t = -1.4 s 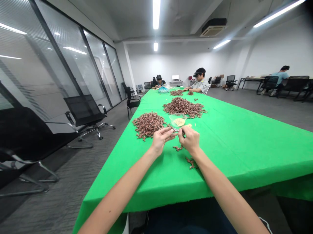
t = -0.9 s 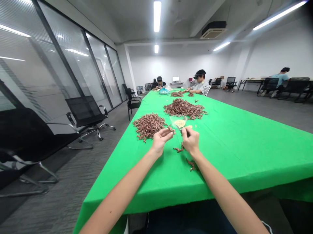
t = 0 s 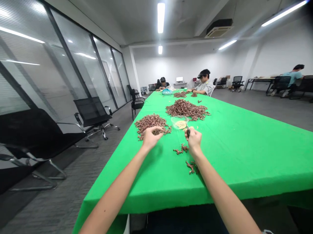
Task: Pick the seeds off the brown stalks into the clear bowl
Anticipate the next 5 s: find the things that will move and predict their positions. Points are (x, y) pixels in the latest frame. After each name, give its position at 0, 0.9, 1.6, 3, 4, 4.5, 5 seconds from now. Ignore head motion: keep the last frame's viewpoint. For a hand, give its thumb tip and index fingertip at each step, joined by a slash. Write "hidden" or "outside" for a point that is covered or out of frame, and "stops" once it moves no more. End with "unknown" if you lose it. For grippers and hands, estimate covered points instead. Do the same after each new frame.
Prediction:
small black-handled metal snips: hidden (232, 107) (188, 131) (179, 137) (174, 141) (175, 140) (178, 140)
knobbly brown stalk: (158, 132) (150, 121) hidden hidden hidden hidden hidden
knobbly brown stalk: (179, 151) (179, 151) (182, 153) (165, 137) (169, 136) stops
left hand: (164, 134)/(164, 132) (153, 122)/(155, 119) (176, 154)/(177, 153) (169, 140)/(168, 137) (171, 141)/(171, 135) stops

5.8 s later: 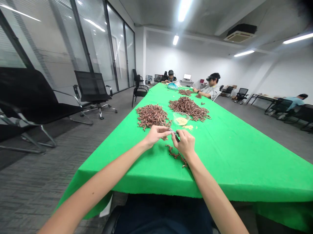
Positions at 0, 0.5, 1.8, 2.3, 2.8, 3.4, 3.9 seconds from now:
small black-handled metal snips: (176, 135) (175, 135) (181, 130) (189, 130) (195, 126) (190, 128) (189, 128)
knobbly brown stalk: (168, 132) (168, 132) (165, 131) (159, 104) hidden hidden hidden
knobbly brown stalk: (171, 151) (171, 151) (171, 151) (171, 151) (171, 151) (173, 146) (173, 140)
left hand: (172, 134)/(172, 132) (172, 135)/(171, 131) (170, 132)/(169, 132) (163, 107)/(160, 105) (174, 152)/(176, 147) (176, 151)/(170, 147) (175, 145)/(172, 143)
right hand: (173, 134)/(176, 135) (172, 135)/(175, 135) (180, 130)/(180, 132) (187, 128)/(185, 129) (197, 126)/(192, 129) (192, 127)/(188, 131) (191, 126)/(186, 131)

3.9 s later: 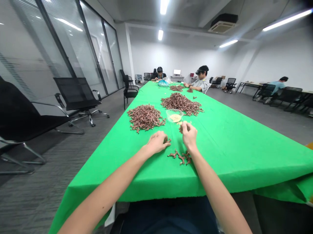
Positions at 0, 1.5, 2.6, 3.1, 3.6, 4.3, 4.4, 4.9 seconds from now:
small black-handled metal snips: (182, 125) (171, 131) (173, 131) (174, 131) (174, 131) (174, 131) (173, 131) (174, 135)
knobbly brown stalk: (168, 140) (166, 125) (167, 127) stops
left hand: (171, 144)/(167, 142) (169, 130)/(169, 125) (170, 130)/(171, 127) (168, 128)/(169, 125) (168, 129)/(170, 126) (168, 128)/(171, 126) (168, 129)/(171, 126) (167, 131)/(170, 128)
right hand: (184, 123)/(180, 128) (170, 131)/(170, 137) (170, 131)/(173, 139) (173, 130)/(173, 136) (172, 131)/(173, 137) (172, 130)/(172, 137) (172, 131)/(172, 138) (173, 131)/(172, 139)

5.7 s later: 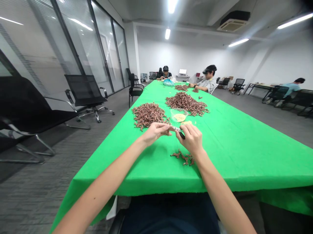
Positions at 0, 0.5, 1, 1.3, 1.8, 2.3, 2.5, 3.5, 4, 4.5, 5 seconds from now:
left hand: (170, 127)/(174, 128) (170, 129)/(174, 129) (170, 132)/(173, 128) (171, 130)/(173, 127) (169, 126)/(171, 127) (168, 126)/(171, 127) (169, 126)/(171, 127) (169, 127)/(172, 130) (169, 130)/(172, 129) (170, 133)/(173, 128) (170, 133)/(173, 129)
right hand: (176, 131)/(180, 130) (176, 132)/(179, 131) (173, 132)/(176, 138) (176, 131)/(177, 134) (175, 132)/(177, 130) (174, 132)/(176, 130) (174, 132)/(176, 129) (174, 133)/(177, 130) (173, 134)/(175, 134) (174, 130)/(174, 139) (174, 131)/(174, 138)

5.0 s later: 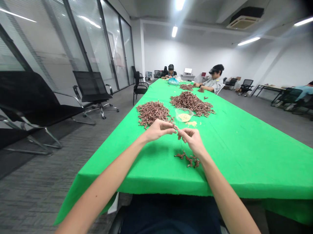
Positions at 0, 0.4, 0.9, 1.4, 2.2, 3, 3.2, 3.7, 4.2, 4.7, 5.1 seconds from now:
small black-handled metal snips: (181, 133) (181, 133) (180, 133) (182, 132) (176, 129) (179, 128) (180, 129) (178, 129) (178, 130) (177, 134) (181, 131)
knobbly brown stalk: (175, 127) (174, 127) (174, 127) (173, 127) (167, 125) (170, 121) (169, 121) (171, 122) (170, 122) stops
left hand: (175, 133)/(178, 129) (175, 133)/(177, 130) (175, 133)/(178, 130) (173, 128)/(175, 128) (169, 124)/(169, 124) (172, 127)/(168, 123) (173, 128)/(170, 121) (173, 130)/(171, 122) (174, 131)/(172, 124) (173, 131)/(172, 123) (170, 124)/(170, 123)
right hand: (179, 131)/(178, 138) (179, 131)/(178, 138) (179, 131)/(179, 139) (179, 131)/(179, 136) (171, 128)/(171, 128) (175, 127)/(175, 128) (176, 126)/(175, 130) (174, 127)/(173, 131) (174, 127)/(173, 132) (176, 125)/(173, 135) (177, 127)/(178, 127)

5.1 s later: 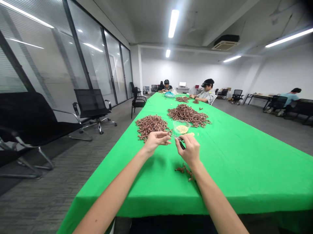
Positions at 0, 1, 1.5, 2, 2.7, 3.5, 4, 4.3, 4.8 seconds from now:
left hand: (170, 138)/(170, 136) (170, 137)/(170, 141) (170, 137)/(171, 141) (173, 143)/(172, 139) (171, 138)/(171, 136) (172, 145)/(172, 138) stops
right hand: (177, 140)/(178, 139) (175, 142)/(177, 142) (174, 143)/(177, 143) (173, 141)/(176, 145) (175, 139)/(176, 145) (176, 141)/(178, 141) (174, 141)/(176, 143) (174, 141)/(175, 145) (174, 141)/(176, 152)

